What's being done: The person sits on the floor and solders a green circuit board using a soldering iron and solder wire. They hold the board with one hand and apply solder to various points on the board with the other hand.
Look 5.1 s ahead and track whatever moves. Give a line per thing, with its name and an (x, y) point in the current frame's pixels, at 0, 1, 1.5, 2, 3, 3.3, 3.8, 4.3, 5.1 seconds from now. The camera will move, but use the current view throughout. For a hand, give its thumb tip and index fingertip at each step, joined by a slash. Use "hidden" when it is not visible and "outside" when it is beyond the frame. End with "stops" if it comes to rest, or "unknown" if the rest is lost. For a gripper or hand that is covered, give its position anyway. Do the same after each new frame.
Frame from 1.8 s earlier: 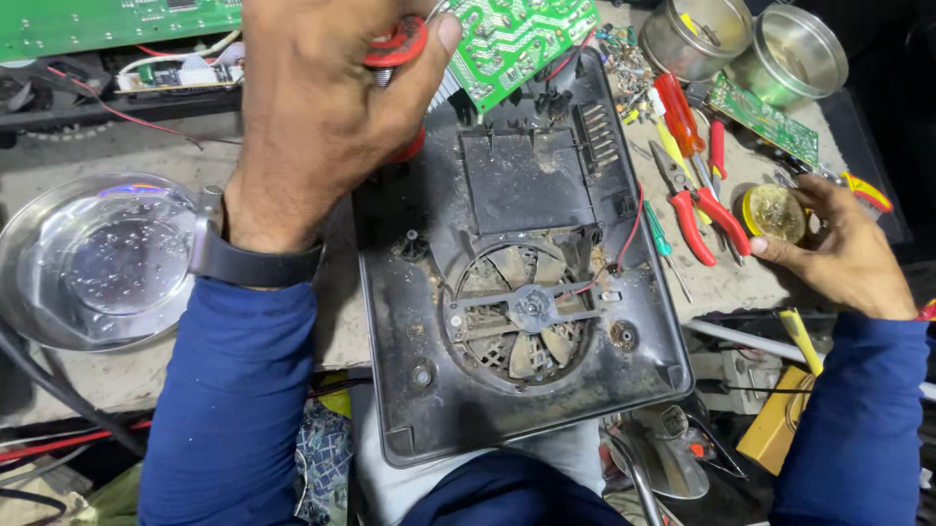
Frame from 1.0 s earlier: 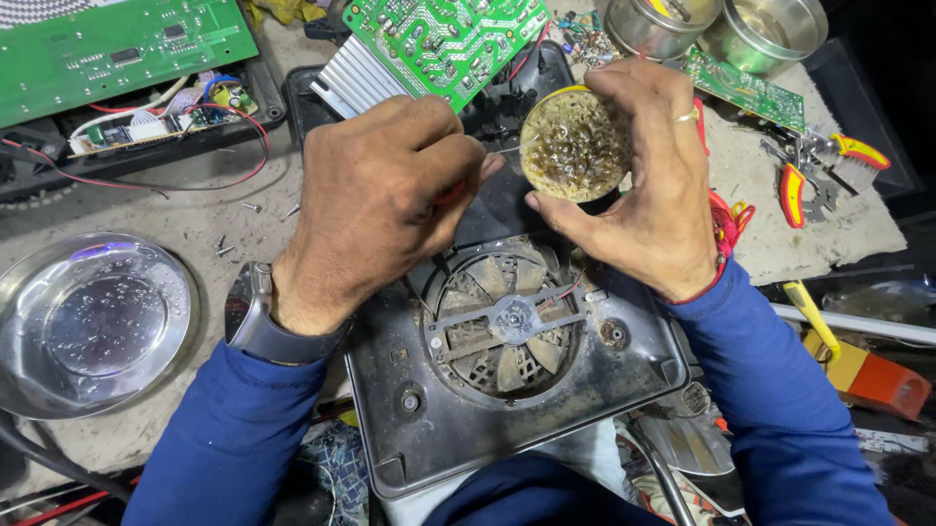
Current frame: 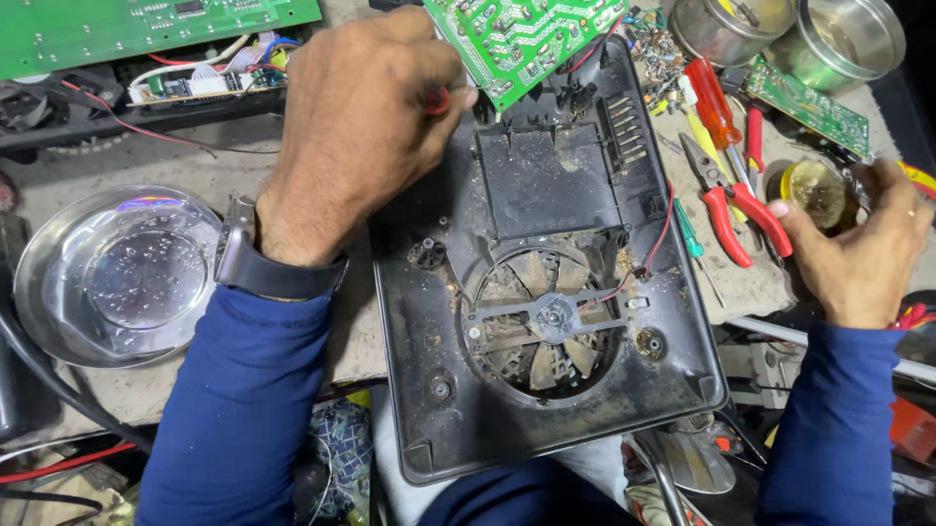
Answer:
red spool of solder wire: (433, 104) (381, 148) hidden hidden hidden hidden hidden hidden hidden
yellow soldering iron: hidden hidden outside outside outside outside outside outside (649, 12)
green circuit board with heatsink: (526, 37) (511, 11) outside outside outside outside outside outside outside
left hand: (475, 102)/(455, 97) (443, 68)/(418, 56) (438, 63)/(414, 57) (429, 56)/(417, 54) (422, 47)/(430, 45) (429, 57)/(431, 47) (430, 47)/(430, 46) (440, 53)/(428, 48) (429, 55)/(415, 44)

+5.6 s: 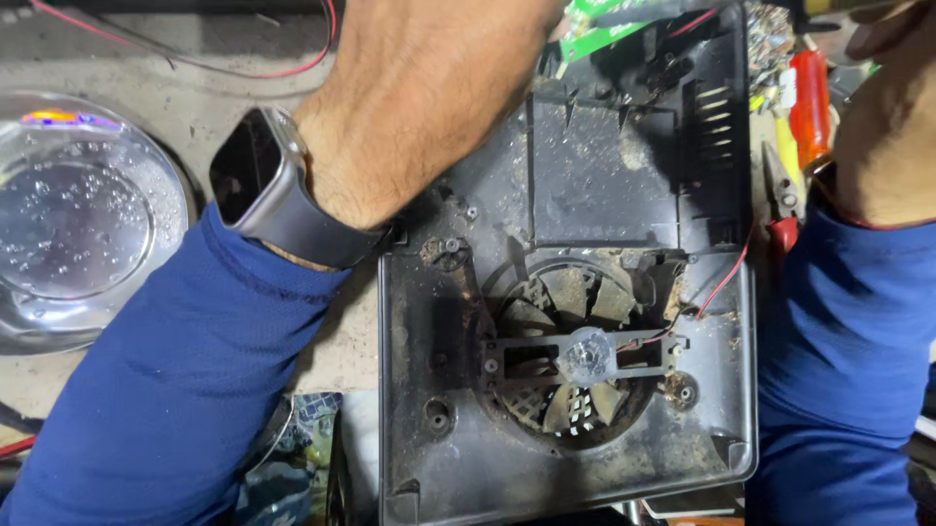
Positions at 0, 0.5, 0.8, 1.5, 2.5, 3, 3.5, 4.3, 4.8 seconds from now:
red spool of solder wire: hidden hidden hidden hidden hidden hidden hidden (489, 126) (455, 150)
yellow soldering iron: (819, 6) outside outside (818, 5) (866, 26) (712, 65) (874, 9) outside outside
green circuit board with heatsink: outside outside outside outside (602, 6) hidden hidden outside outside
right hand: (896, 30)/(852, 18) outside/(867, 18) outside/(860, 27) outside (920, 49)/(843, 63) (805, 60)/(753, 73) outside/(880, 58) outside outside

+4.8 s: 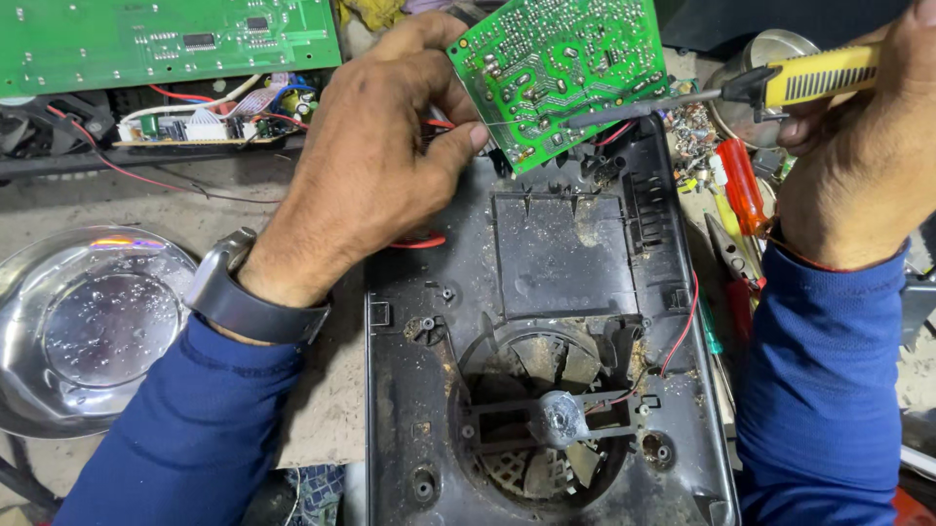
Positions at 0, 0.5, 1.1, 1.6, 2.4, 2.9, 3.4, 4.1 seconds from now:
red spool of solder wire: (421, 238) (433, 244) (438, 240) (440, 240) hidden hidden hidden hidden
yellow soldering iron: (801, 80) (778, 90) (744, 86) (768, 82) (772, 79) (745, 83) (731, 88) (705, 132)
left hand: (476, 132)/(458, 122) (465, 137)/(457, 124) (464, 126)/(455, 101) (461, 128)/(447, 106) (480, 111)/(466, 81) (478, 109)/(463, 86) (473, 112)/(462, 85) (461, 113)/(460, 82)
right hand: (916, 70)/(831, 115) (882, 87)/(802, 120) (862, 97)/(780, 126) (874, 97)/(786, 120) (887, 91)/(793, 118) (838, 80)/(804, 92) (813, 81)/(793, 88) (781, 126)/(810, 123)

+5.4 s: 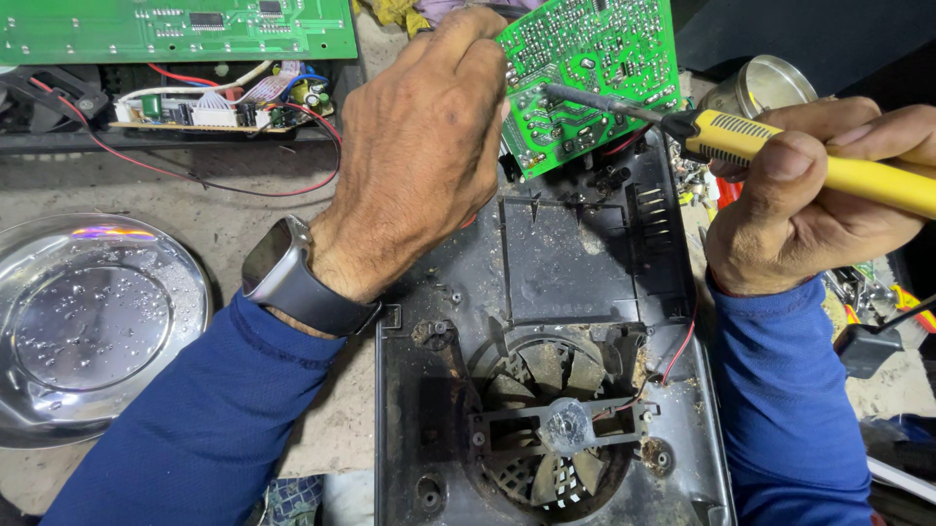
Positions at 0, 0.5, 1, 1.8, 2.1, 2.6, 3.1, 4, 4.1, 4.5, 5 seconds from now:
red spool of solder wire: hidden hidden (468, 226) (495, 231) (503, 230) (506, 230) (503, 229) (499, 228) (499, 226) (500, 222) (495, 198)
yellow soldering iron: (731, 139) (752, 141) (781, 136) (838, 125) (812, 125) (771, 127) (756, 135) (743, 160) (740, 156) (746, 151) (858, 132)
green circuit board with heatsink: (588, 79) (585, 79) (590, 78) (598, 74) (599, 70) (598, 74) (598, 78) (598, 70) (595, 69) (603, 68) (610, 80)
left hand: (498, 106)/(495, 64) (495, 107)/(492, 64) (503, 120)/(499, 74) (534, 126)/(516, 110) (529, 117)/(510, 89) (522, 115)/(511, 78) (515, 114)/(511, 79) (518, 113)/(511, 72) (521, 112)/(512, 67) (520, 109)/(510, 69) (537, 96)/(514, 83)
right hand: (782, 142)/(830, 145) (813, 150)/(841, 155) (846, 131)/(842, 138) (900, 141)/(865, 139) (901, 144)/(863, 132) (849, 132)/(841, 131) (830, 144)/(848, 144) (778, 166)/(849, 170) (778, 164)/(847, 171) (806, 155)/(848, 166) outside/(859, 162)

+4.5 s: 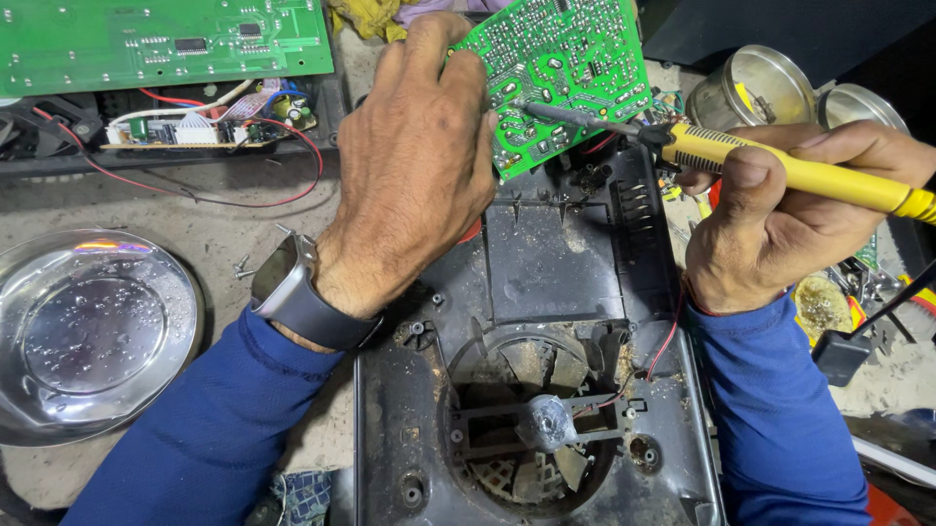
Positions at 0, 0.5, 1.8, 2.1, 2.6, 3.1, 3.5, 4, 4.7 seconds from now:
red spool of solder wire: (471, 231) (464, 208) hidden hidden hidden hidden (505, 214) (476, 208) (487, 203)
yellow soldering iron: (706, 150) (816, 127) (747, 158) (722, 167) (742, 145) (760, 135) (750, 138) (755, 140) (908, 116)
green circuit board with heatsink: (559, 79) (566, 89) (578, 74) (581, 71) (582, 75) (597, 70) (590, 68) (592, 76) (586, 66)
left hand: (484, 122)/(469, 84) (498, 108)/(474, 98) (530, 122)/(523, 95) (517, 123)/(521, 93) (529, 119)/(523, 95) (538, 114)/(527, 95) (538, 113)/(529, 89) (537, 117)/(520, 104) (532, 109)/(513, 100)
right hand: (760, 153)/(809, 161) (915, 147)/(824, 156) (813, 156)/(810, 163) (781, 156)/(784, 183) (810, 122)/(820, 145) (835, 103)/(848, 134) (822, 107)/(844, 140) (829, 108)/(840, 136) outside/(890, 155)

